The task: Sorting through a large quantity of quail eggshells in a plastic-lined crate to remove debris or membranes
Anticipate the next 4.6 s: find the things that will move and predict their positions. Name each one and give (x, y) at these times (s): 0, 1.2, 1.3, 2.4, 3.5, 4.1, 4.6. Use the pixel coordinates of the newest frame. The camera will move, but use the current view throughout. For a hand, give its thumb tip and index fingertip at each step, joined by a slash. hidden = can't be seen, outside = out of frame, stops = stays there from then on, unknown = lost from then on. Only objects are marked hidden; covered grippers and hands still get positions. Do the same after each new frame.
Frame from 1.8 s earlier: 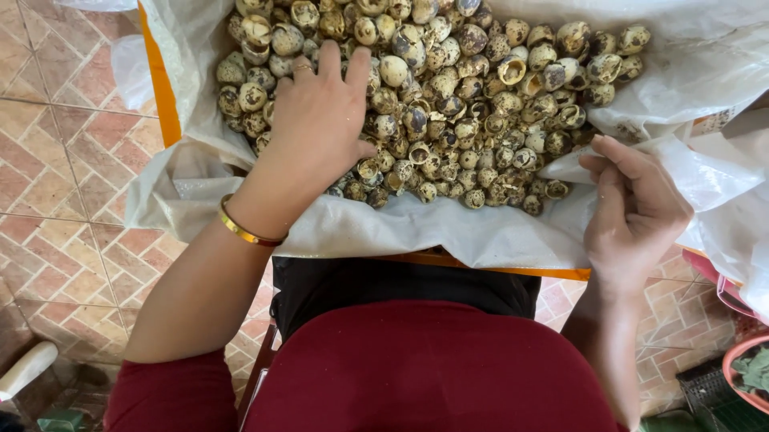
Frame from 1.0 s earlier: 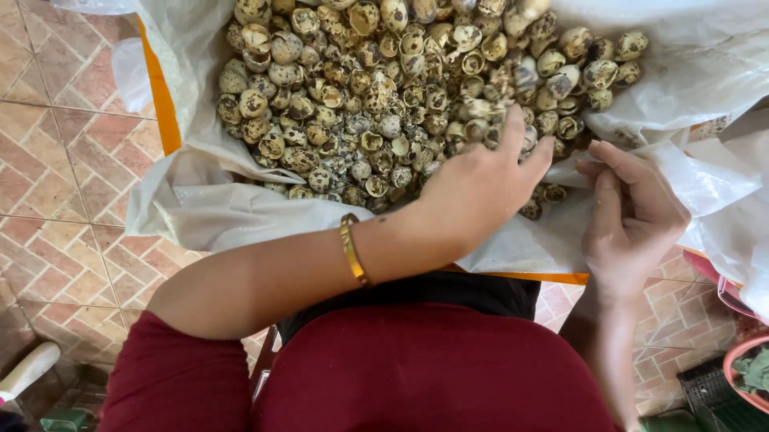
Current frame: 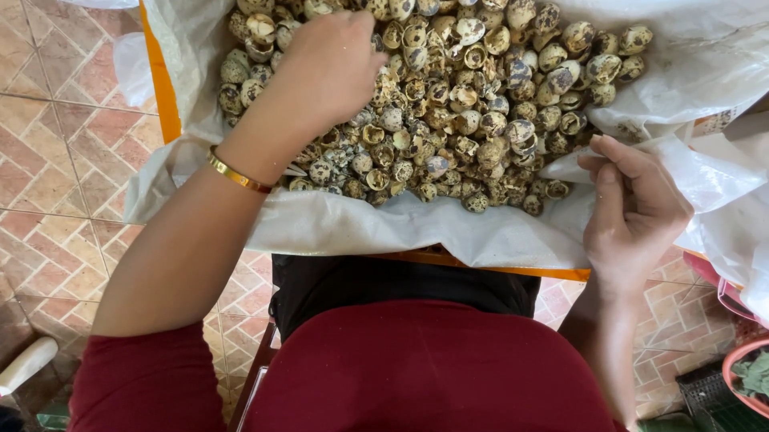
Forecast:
left hand: (387, 60)/(362, 48) (483, 184)/(497, 190) (421, 123)/(446, 151) (437, 100)/(428, 57) (394, 111)/(445, 81) (406, 112)/(444, 84) (470, 93)/(450, 91)

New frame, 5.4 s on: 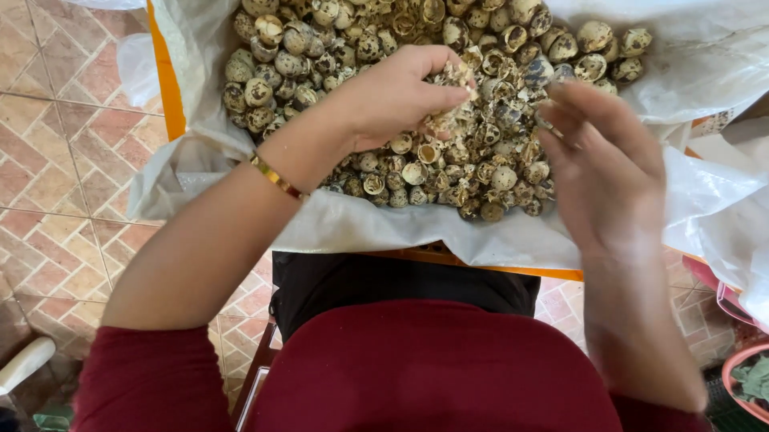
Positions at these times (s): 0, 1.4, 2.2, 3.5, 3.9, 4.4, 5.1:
handful of crushed eggshell fragments: (452, 91) (474, 45) (512, 56) (441, 67) (440, 68) (438, 61) (435, 49)
left hand: (470, 99)/(466, 105) (423, 13)/(413, 40) (459, 65)/(491, 93) (460, 84)/(475, 61) (457, 67)/(476, 80) (432, 66)/(456, 68) (431, 29)/(432, 74)
right hand: (577, 136)/(571, 91) (466, 52)/(454, 25) (526, 2)/outside (545, 86)/(527, 43) (542, 83)/(518, 51) (541, 81)/(525, 57) (543, 79)/(521, 60)

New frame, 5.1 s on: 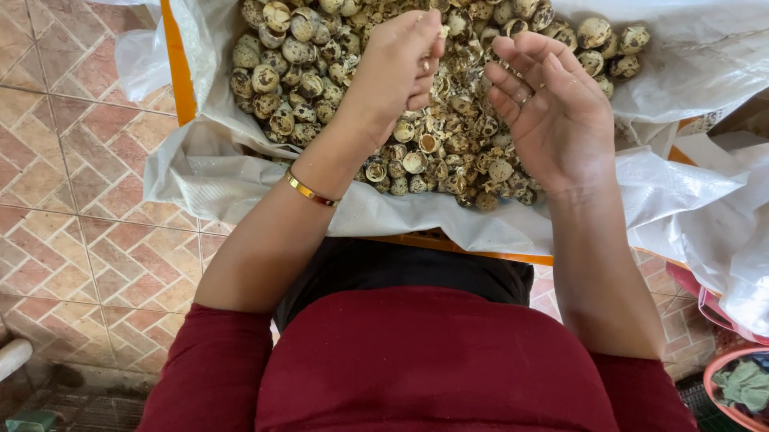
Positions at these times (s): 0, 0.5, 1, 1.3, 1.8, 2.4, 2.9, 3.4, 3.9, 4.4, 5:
handful of crushed eggshell fragments: (441, 32) (438, 31) (449, 52) (455, 83) (464, 47) (488, 72) (520, 73) (514, 90) (514, 55) (509, 84) (497, 91)
left hand: (437, 12)/(436, 57) (431, 19)/(459, 5) (457, 31)/(447, 92) (450, 76)/(483, 62) (451, 55)/(500, 15) (461, 76)/(515, 13) outside (390, 82)/(424, 47) (377, 56)/(417, 18) (391, 61)/(425, 37) (389, 58)/(415, 38)
right hand: (544, 60)/(522, 44) (546, 61)/(526, 39) (529, 77)/(507, 62) (558, 95)/(521, 51) (525, 34)/(481, 33) (528, 56)/(500, 41) (531, 59)/(517, 40) (553, 55)/(520, 89) (529, 53)/(516, 25) (531, 53)/(515, 64) (501, 71)/(508, 57)

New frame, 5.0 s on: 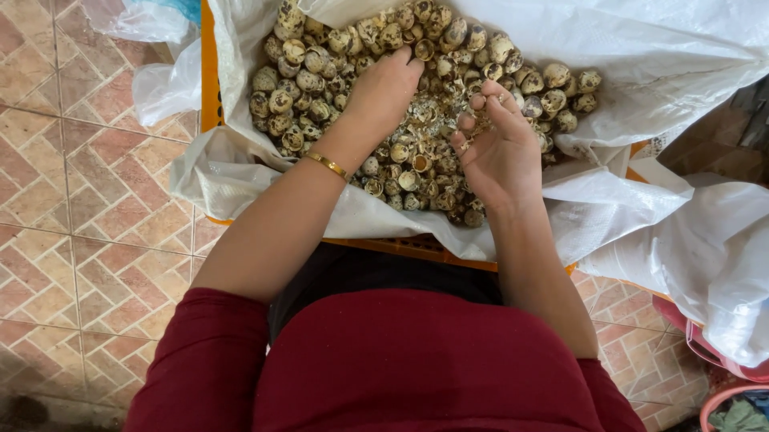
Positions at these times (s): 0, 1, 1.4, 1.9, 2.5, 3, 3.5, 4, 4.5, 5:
handful of crushed eggshell fragments: (481, 115) (481, 115) (482, 117) (477, 116) (471, 115) (464, 120) (471, 112) (470, 125) (459, 108) (492, 123)
dark speckled quail eggshell: hidden hidden hidden (449, 115) (396, 26) stops
left hand: (389, 90)/(412, 75) (389, 91)/(415, 69) (393, 107)/(415, 105) (462, 142)/(477, 119) (415, 42)/(417, 35) (402, 21)/(414, 27) (406, 28)/(417, 19) (409, 32)/(421, 17) (407, 24)/(420, 18) (407, 23)/(422, 17)
right hand: (484, 100)/(489, 88) (480, 98)/(485, 93) (494, 97)/(489, 82) (475, 93)/(445, 81) (468, 106)/(458, 84) (480, 102)/(455, 91) (476, 98)/(465, 86) (488, 92)/(475, 121) (471, 97)/(455, 81) (513, 86)/(485, 124)

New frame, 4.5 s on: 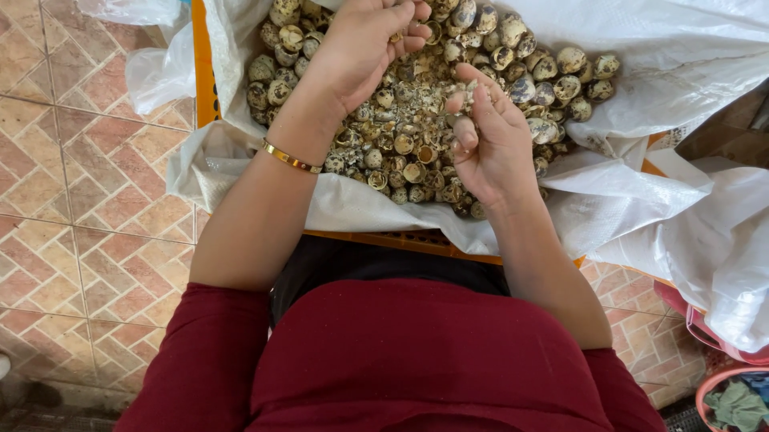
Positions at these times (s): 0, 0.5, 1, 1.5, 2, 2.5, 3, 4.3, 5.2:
handful of crushed eggshell fragments: (465, 98) (500, 115) (475, 93) (494, 107) (474, 110) (472, 94) (483, 84) hidden hidden
dark speckled quail eggshell: (398, 6) (398, 6) (396, 7) (399, 8) (398, 10) (414, 14) (430, 12) (495, 90) (495, 91)
left hand: (410, 7)/(424, 0) (410, 6)/outside (413, 10)/outside (412, 14)/outside (417, 4)/(428, 23) (415, 2)/(432, 6) (423, 10)/outside outside outside/(415, 49)
right hand: (479, 86)/(461, 69) (524, 74)/(494, 116) (475, 90)/(476, 62) (514, 76)/(488, 92) (490, 85)/(465, 74) (475, 101)/(483, 60) (494, 85)/(475, 68) (509, 78)/(486, 59) (510, 79)/(485, 75)

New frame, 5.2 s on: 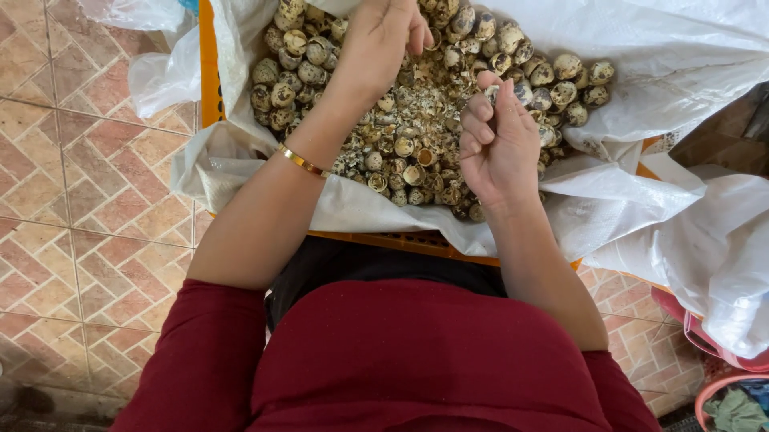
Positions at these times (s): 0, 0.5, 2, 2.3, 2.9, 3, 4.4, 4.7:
left hand: outside/(415, 54) outside/(426, 42) (421, 5)/(429, 36) stops
right hand: (508, 83)/(483, 79) (494, 85)/(476, 94) (488, 93)/(476, 103) (466, 100)/(465, 85) (481, 91)/(466, 80) (489, 88)/(470, 85) (479, 96)/(474, 125) (460, 102)/(438, 90)

